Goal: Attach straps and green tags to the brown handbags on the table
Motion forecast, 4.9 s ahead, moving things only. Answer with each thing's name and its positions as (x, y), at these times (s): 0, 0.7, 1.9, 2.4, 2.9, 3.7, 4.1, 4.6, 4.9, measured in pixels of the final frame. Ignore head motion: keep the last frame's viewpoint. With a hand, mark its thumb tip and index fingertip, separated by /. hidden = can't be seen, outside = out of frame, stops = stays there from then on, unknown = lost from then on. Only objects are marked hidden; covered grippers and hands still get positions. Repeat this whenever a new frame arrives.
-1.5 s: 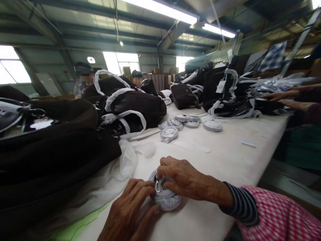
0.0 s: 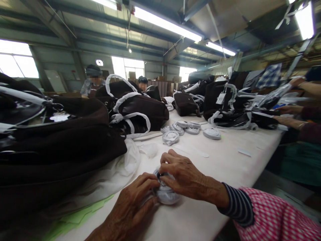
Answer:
coiled white-wrapped strap with metal clasp: (167, 187) (167, 187) (168, 189) (166, 185) (168, 188) (172, 190) (173, 193) stops
right hand: (164, 175)/(163, 175) (172, 181)/(162, 173) (176, 180)/(168, 185) (180, 175)/(168, 180) (181, 173)/(162, 178) (176, 174)/(174, 177) (180, 190)/(182, 196) (178, 193)/(182, 197) (177, 192)/(182, 194)

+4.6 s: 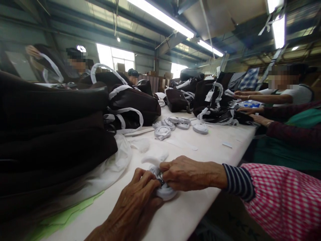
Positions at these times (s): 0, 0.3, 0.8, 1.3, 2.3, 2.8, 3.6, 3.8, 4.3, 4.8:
left hand: (159, 196)/(163, 192) (158, 197)/(164, 190) (159, 195)/(162, 192) (156, 195)/(157, 183) (160, 194)/(160, 179) (165, 195)/(163, 185) (164, 194)/(164, 187) (166, 194)/(164, 185) (165, 194)/(164, 187) (167, 194)/(167, 185)
right hand: (170, 183)/(173, 186) (169, 182)/(174, 184) (169, 187)/(173, 189) (165, 185)/(164, 181) (172, 161)/(167, 160) (164, 174)/(166, 174) (162, 174)/(165, 177) (159, 180)/(158, 180) (162, 178)/(166, 181) (161, 179)/(163, 184)

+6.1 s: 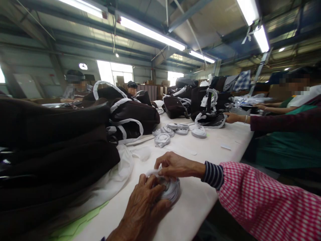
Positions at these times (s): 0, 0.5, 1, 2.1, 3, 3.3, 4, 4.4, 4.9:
coiled white-wrapped strap with metal clasp: (167, 186) (168, 185) (165, 191) (166, 188) (167, 186) (168, 185) (167, 193) (165, 193) (163, 187)
left hand: (169, 199)/(172, 192) (170, 199)/(170, 194) (169, 201)/(172, 187) (168, 199)/(171, 187) (166, 201)/(168, 188) (166, 202)/(166, 183) (153, 178)/(153, 177) (156, 180)/(156, 179) unknown
right hand: (160, 173)/(157, 172) (153, 165)/(162, 170) (146, 177)/(153, 178) (167, 180)/(160, 181) (168, 176)/(160, 168) (173, 188)/(166, 171) (167, 186)/(161, 182) (167, 189)/(159, 187) (162, 189)/(156, 176)

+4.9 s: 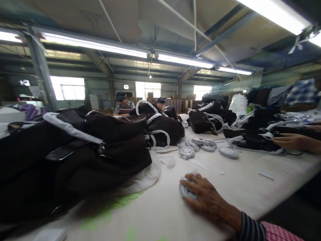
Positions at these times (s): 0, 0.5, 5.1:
coiled white-wrapped strap with metal clasp: (189, 191) (214, 180) (214, 180)
right hand: (187, 197)/(181, 183) (174, 190)/(170, 187) (202, 215)/(192, 182)

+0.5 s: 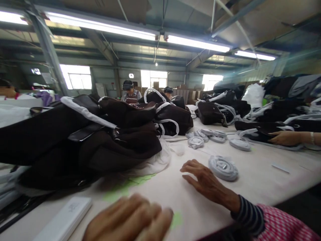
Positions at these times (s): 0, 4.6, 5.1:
brown handbag with white-wrapped handles: hidden (151, 166) (153, 174)
left hand: (150, 204)/(162, 200) (139, 122)/(146, 109) (169, 150)/(175, 138)
right hand: (186, 174)/(181, 172) (223, 197)/(211, 167) (213, 206)/(200, 183)

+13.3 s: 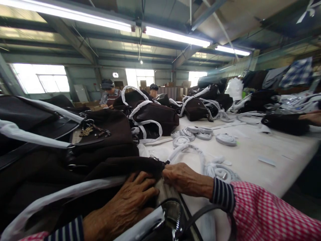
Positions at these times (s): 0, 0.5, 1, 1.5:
brown handbag with white-wrapped handles: (110, 201) (123, 195) (135, 177) (116, 199)
left hand: (151, 205)/(160, 196) (161, 190)/(168, 193) (160, 195)/(163, 196) (169, 201)/(171, 199)
right hand: (171, 179)/(168, 184) (172, 198)/(171, 199) (166, 202)/(171, 200) (178, 199)/(177, 204)

